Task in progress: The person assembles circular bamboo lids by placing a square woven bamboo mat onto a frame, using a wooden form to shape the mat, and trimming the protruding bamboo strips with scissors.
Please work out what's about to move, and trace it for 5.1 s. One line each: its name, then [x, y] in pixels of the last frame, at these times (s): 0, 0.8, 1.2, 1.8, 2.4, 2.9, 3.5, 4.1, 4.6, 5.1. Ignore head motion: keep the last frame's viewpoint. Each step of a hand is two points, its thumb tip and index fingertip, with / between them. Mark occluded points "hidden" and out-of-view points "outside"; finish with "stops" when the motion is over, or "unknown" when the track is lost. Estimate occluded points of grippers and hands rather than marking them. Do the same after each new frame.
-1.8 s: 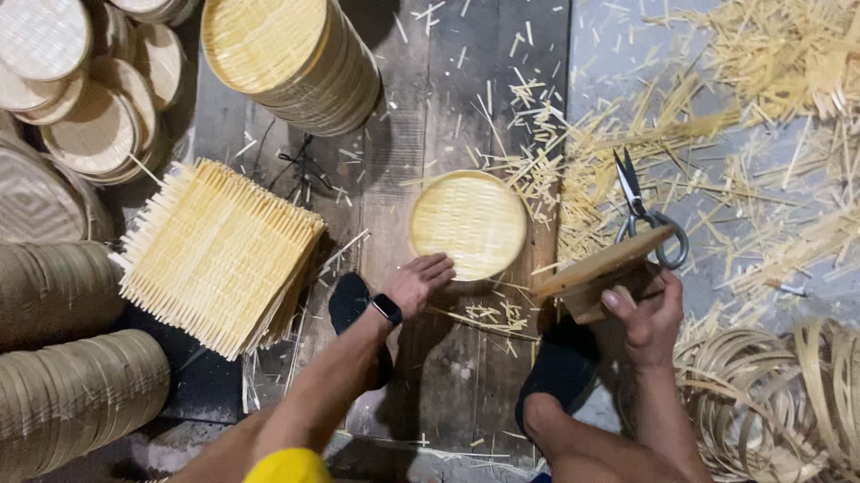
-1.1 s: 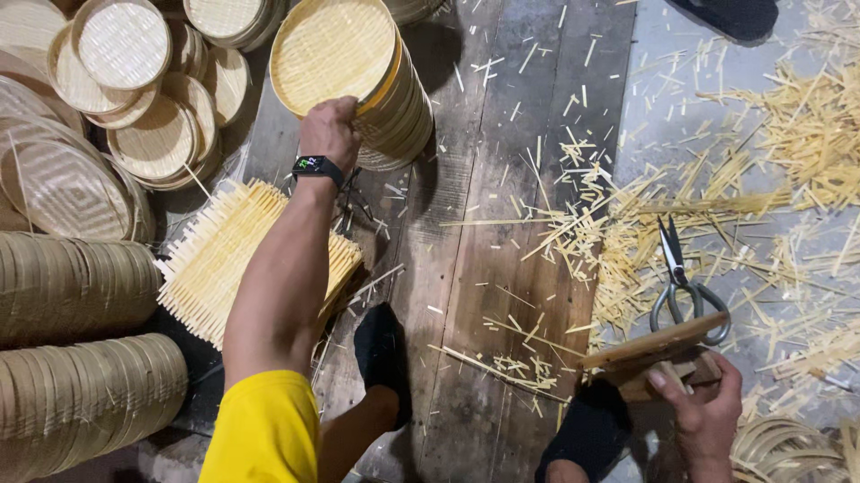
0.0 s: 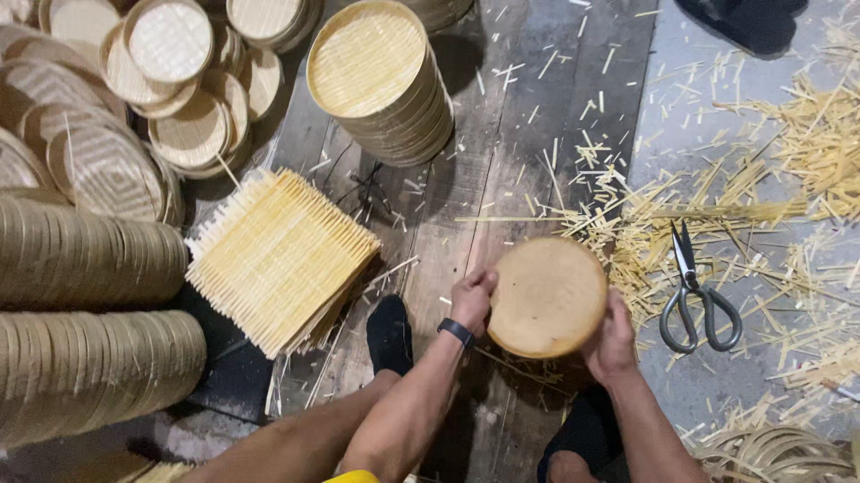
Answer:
woven bamboo mat: [282, 259] [282, 259] [283, 256] [263, 239] [557, 309] [548, 309] [555, 317] stops
thin bamboo ring: hidden hidden hidden hidden hidden hidden outside outside [672, 357] [591, 466]
thin bamboo ring: hidden hidden hidden hidden hidden hidden hidden outside [766, 341] [766, 341]
left hand: [497, 274]/[499, 276] [311, 259]/[316, 253] [339, 307]/[307, 268] [272, 259]/[280, 241] [498, 334]/[507, 323] [475, 296]/[465, 284] [448, 276]/[435, 262] [457, 264]/[448, 251] [626, 350]/[639, 351] [579, 328]/[561, 374]
right hand: [615, 296]/[584, 290] [604, 353]/[589, 354] [602, 355]/[588, 358] [603, 353]/[591, 355] [602, 330]/[603, 322] [592, 331]/[609, 328] outside outside [677, 462]/[715, 453] [582, 395]/[613, 389]

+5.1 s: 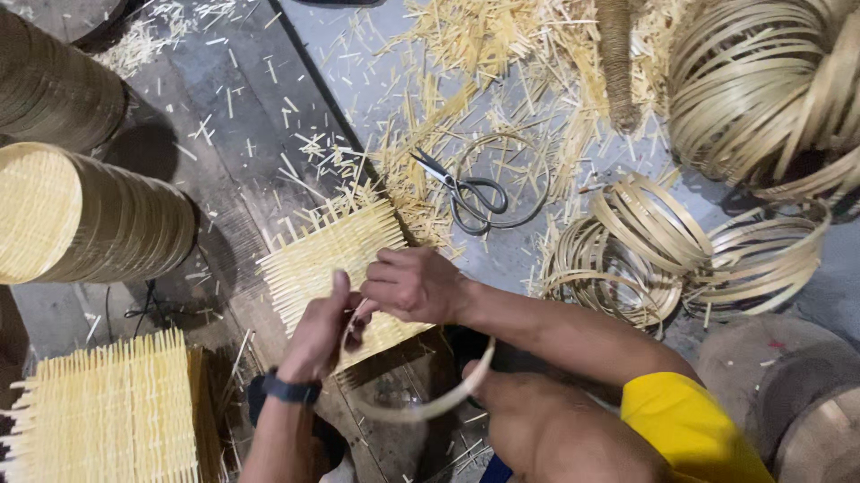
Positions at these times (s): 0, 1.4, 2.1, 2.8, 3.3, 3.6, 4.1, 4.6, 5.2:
woven bamboo mat: [336, 271] [336, 271] [336, 271] [336, 271] [336, 271] [336, 271] [332, 257] [347, 247] [347, 261]
thin bamboo ring: [417, 356] [372, 288] [348, 267] [358, 272] [362, 273] [364, 274] [354, 270] stops
left hand: [338, 272]/[358, 315] [282, 281]/[306, 294] [283, 288]/[281, 287] [308, 296]/[300, 297] [312, 302]/[306, 302] [310, 299]/[306, 300] [315, 232]/[308, 221] [325, 224]/[327, 221] [327, 217]/[330, 220]
right hand: [363, 317]/[378, 293] [407, 205]/[429, 229] [392, 229]/[400, 220] [398, 240]/[400, 231] [400, 239]/[402, 230] [407, 242]/[411, 236] [357, 345]/[328, 295] [361, 335]/[337, 295] [342, 220]/[338, 210]

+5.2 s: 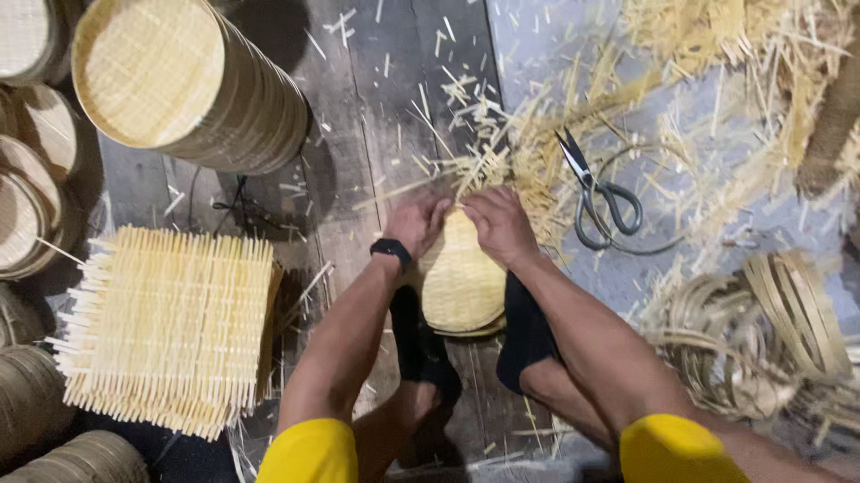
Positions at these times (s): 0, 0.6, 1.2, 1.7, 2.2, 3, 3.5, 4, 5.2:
round wooden form: hidden hidden hidden hidden hidden hidden [451, 255] [457, 261] [469, 247]
woven bamboo mat: [464, 268] [454, 267] [463, 271] [453, 269] [453, 269] [460, 273] [451, 269] [459, 267] [474, 251]
thin bamboo ring: [644, 199] [644, 199] [644, 199] [644, 199] [644, 199] [644, 199] [637, 212] [676, 197] [719, 132]
metal scissors: [594, 190] [594, 190] [594, 190] [594, 190] [594, 190] [594, 190] [594, 190] [594, 190] [553, 246]
left hand: [449, 200]/[447, 201] [445, 198]/[437, 209] [398, 197]/[405, 198] [398, 234]/[405, 239] [390, 236]/[393, 235] [462, 211]/[452, 202] [443, 295]/[458, 280] [477, 285]/[427, 234] [493, 272]/[446, 223]
right hand: [467, 214]/[466, 200] [471, 203]/[479, 217] [431, 194]/[437, 192] [410, 212]/[432, 206] [421, 213]/[437, 184] [459, 325]/[445, 282] [674, 275]/[681, 254] [649, 233]/[647, 222] [565, 270]/[585, 240]

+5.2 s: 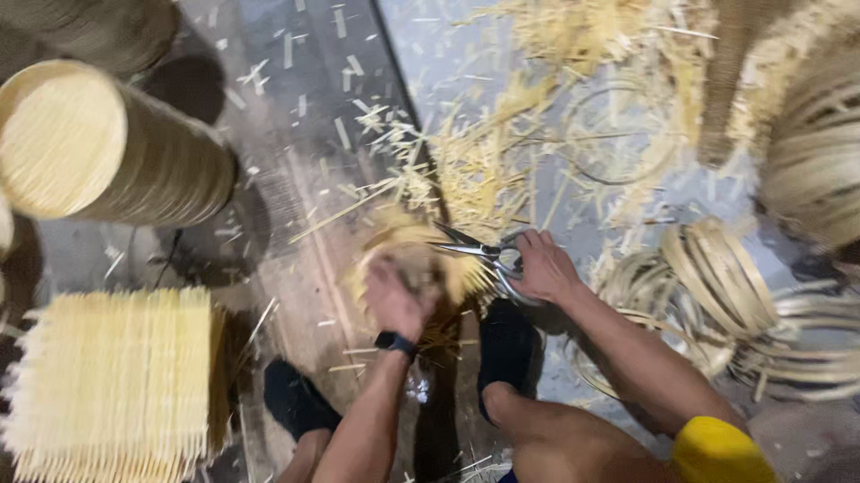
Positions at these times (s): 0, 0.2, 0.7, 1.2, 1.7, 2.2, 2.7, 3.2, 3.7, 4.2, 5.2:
round wooden form: [410, 268] [427, 272] [427, 273] [415, 272] [421, 273] [411, 268] [405, 268] [404, 272] [410, 269] [412, 273] [404, 276]
woven bamboo mat: [414, 272] [428, 277] [422, 280] [410, 283] [411, 279] [404, 274] [401, 275] [403, 274] [403, 269] [407, 276] [398, 280]
metal scissors: [490, 255] [481, 244] [474, 230] [470, 232] [453, 230] [452, 230] [463, 229] [467, 230] [467, 232] [470, 240] [460, 230]
left hand: [437, 289]/[384, 249] [446, 290]/[393, 243] [434, 301]/[402, 234] [441, 276]/[384, 243] [434, 296]/[412, 240] [436, 279]/[392, 244] [426, 302]/[413, 261] [439, 276]/[384, 246] [434, 292]/[395, 237] [428, 305]/[412, 241] [429, 300]/[408, 247]
right hand: [506, 276]/[520, 244] [502, 256]/[515, 242] [511, 241]/[514, 223] [498, 245]/[493, 218] [475, 243]/[494, 221] [476, 232]/[488, 222] [505, 218]/[505, 217] [486, 229]/[503, 218] [500, 229]/[501, 210] [480, 234]/[491, 221] [499, 235]/[506, 228]

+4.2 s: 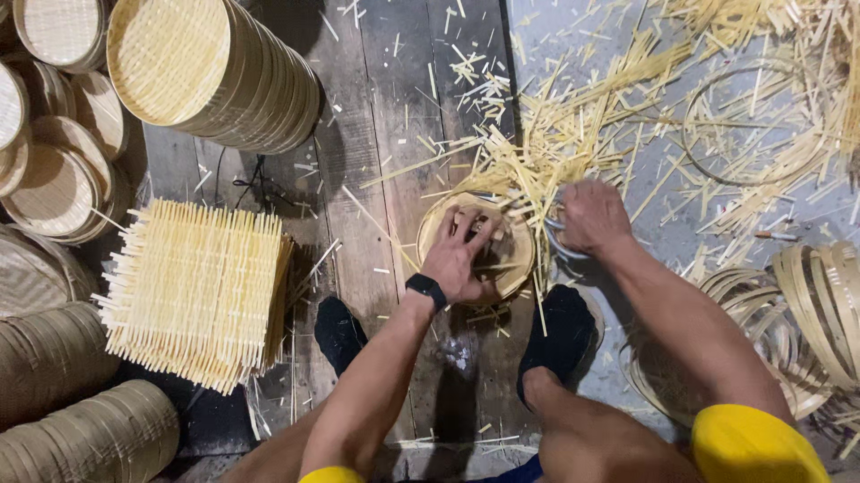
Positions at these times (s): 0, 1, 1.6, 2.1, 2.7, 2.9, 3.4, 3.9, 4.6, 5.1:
round wooden form: [481, 246] [472, 246] [476, 253] [493, 262] [493, 262] [489, 259] [491, 264] [483, 258] [480, 246] [478, 246]
woven bamboo mat: [477, 248] [467, 251] [473, 256] [496, 268] [495, 262] [490, 261] [491, 264] [484, 257] [481, 245] [460, 237]
metal scissors: [551, 223] [542, 210] [611, 177] [624, 189] stops
left hand: [493, 281]/[490, 214] [494, 277]/[483, 218] [491, 245]/[457, 227] [496, 212]/[476, 206] [495, 204]/[484, 202] [463, 213]/[458, 208] [446, 227]/[437, 221] [452, 294]/[444, 299] [476, 297]/[475, 298] [436, 248]/[428, 227]
right hand: [562, 218]/[577, 207] [583, 223]/[591, 217] [607, 201]/[657, 188] [534, 242]/[540, 239] [533, 236]/[542, 235] [539, 265]/[547, 264] [547, 258]/[548, 259] [539, 254]/[546, 255] [537, 262]/[537, 269] [463, 262]/[518, 207]

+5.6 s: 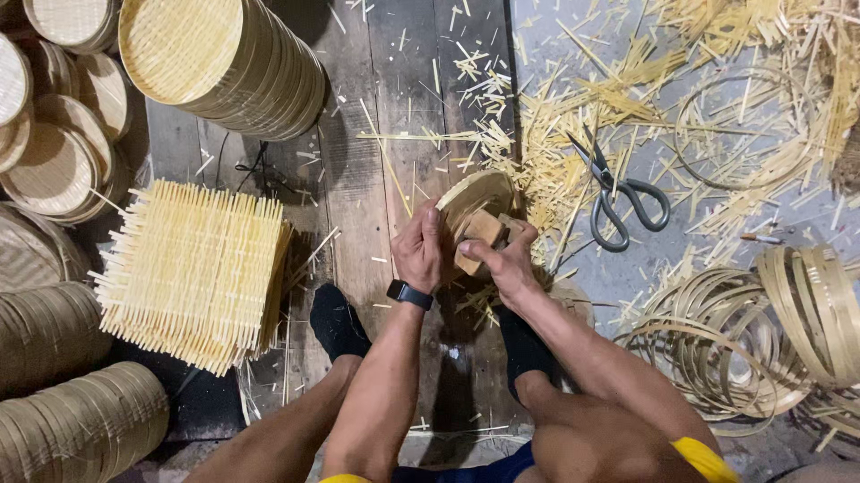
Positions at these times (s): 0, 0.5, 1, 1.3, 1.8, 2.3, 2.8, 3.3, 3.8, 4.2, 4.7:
round wooden form: [480, 228] [492, 249] [467, 235] [496, 239] hidden hidden hidden [451, 289] stops
woven bamboo mat: [464, 208] [449, 230] [378, 218] [388, 229] [455, 247] [462, 216] [460, 219] [468, 220] [468, 220] [467, 203] [167, 24]
left hand: [431, 212]/[433, 197] [401, 212]/[408, 206] [304, 189]/[323, 194] [312, 188]/[334, 189] [427, 182]/[428, 195] [476, 295]/[486, 265] [464, 279]/[468, 260] [416, 187]/[411, 181] [418, 181]/[405, 172] [445, 281]/[458, 257] [218, 79]/[222, 55]
right hand: [467, 245]/[510, 219] [511, 253]/[499, 238] [504, 251]/[497, 229] [565, 234]/[565, 217] [519, 227]/[520, 218] [537, 255]/[536, 253] [529, 280]/[529, 277] [522, 247]/[527, 238] [524, 245]/[527, 238] [522, 282]/[524, 275] [528, 284]/[530, 278]

